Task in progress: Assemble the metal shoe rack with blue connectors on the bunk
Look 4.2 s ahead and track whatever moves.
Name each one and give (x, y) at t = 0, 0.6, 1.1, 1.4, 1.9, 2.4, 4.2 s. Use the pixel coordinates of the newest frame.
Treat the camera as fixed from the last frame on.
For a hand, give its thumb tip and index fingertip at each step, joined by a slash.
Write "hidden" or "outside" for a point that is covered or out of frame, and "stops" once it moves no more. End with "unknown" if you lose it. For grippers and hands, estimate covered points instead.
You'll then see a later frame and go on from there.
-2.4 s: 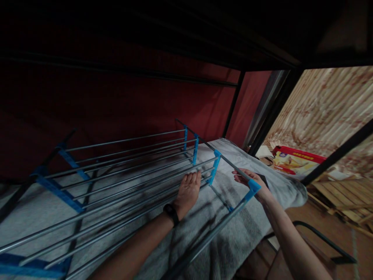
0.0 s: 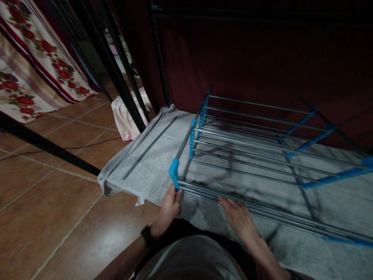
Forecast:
left hand: (181, 190)/(182, 186) (181, 190)/(182, 187) (181, 189)/(179, 185) (181, 189)/(179, 186) (181, 193)/(183, 185) (179, 194)/(184, 185) (177, 189)/(175, 190)
right hand: (225, 206)/(216, 199) (223, 205)/(214, 198) (219, 201)/(214, 197) (220, 202)/(214, 195) (215, 209)/(207, 199) (209, 206)/(202, 198) (203, 201)/(198, 201)

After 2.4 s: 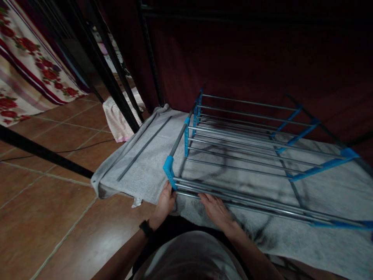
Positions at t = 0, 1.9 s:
left hand: (176, 192)/(180, 183) (173, 187)/(172, 188)
right hand: (205, 202)/(198, 194) (199, 197)/(194, 197)

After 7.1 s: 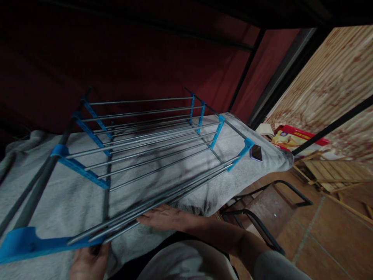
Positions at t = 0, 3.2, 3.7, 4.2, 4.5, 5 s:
thin metal rod: (23, 198) (180, 199) (184, 210) (176, 207) (171, 207) (176, 202)
right hand: (147, 224)/(139, 223) (207, 175)/(202, 177) (192, 199)/(188, 202) (188, 205)/(185, 209) (192, 196)/(190, 199) (188, 201)/(184, 199)

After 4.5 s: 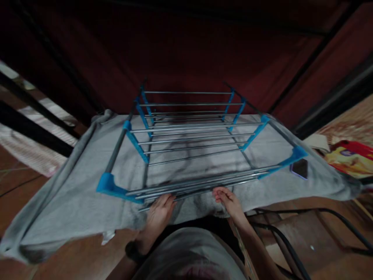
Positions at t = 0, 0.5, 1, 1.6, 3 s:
left hand: (175, 203)/(176, 199) (174, 202)/(178, 195) (171, 199)/(177, 192) stops
right hand: (218, 191)/(214, 192) (212, 194)/(207, 191) (205, 193)/(201, 188) (209, 192)/(201, 188) (199, 191)/(199, 189)

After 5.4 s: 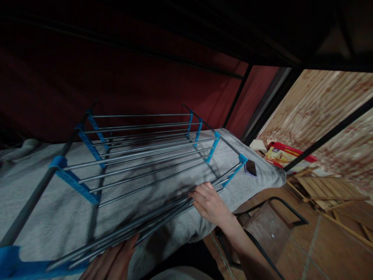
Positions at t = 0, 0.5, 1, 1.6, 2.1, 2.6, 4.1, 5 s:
metal shoe rack with blue connectors: (154, 167) (155, 168) (157, 165) (147, 172) (136, 175) (137, 174) (137, 175) (161, 165)
thin metal rod: (169, 217) (168, 218) (158, 224) (155, 233) (159, 229) (159, 229) (159, 229) (170, 218)
right hand: (193, 201)/(189, 200) (194, 201)/(190, 201) (185, 206)/(177, 202) (159, 230)/(146, 231) (162, 211)/(151, 211) (159, 211)/(148, 209) (158, 214)/(148, 212) (152, 244)/(144, 234)

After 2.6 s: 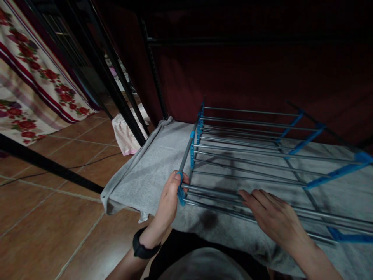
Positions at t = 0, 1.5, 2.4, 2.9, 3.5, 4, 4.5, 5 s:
thin metal rod: (248, 218) (248, 218) (239, 213) (237, 211) (240, 212) (248, 215) (251, 216) (253, 217)
left hand: (178, 175)/(186, 182) (182, 178)/(189, 183) (188, 204)/(184, 201) (188, 204)/(185, 198) (189, 203)/(186, 201) (187, 208)/(188, 200) stops
right hand: (249, 203)/(240, 194) (252, 205)/(240, 197) (221, 221)/(216, 208) (218, 215)/(214, 211) (220, 214)/(211, 206) (224, 216)/(210, 206) stops

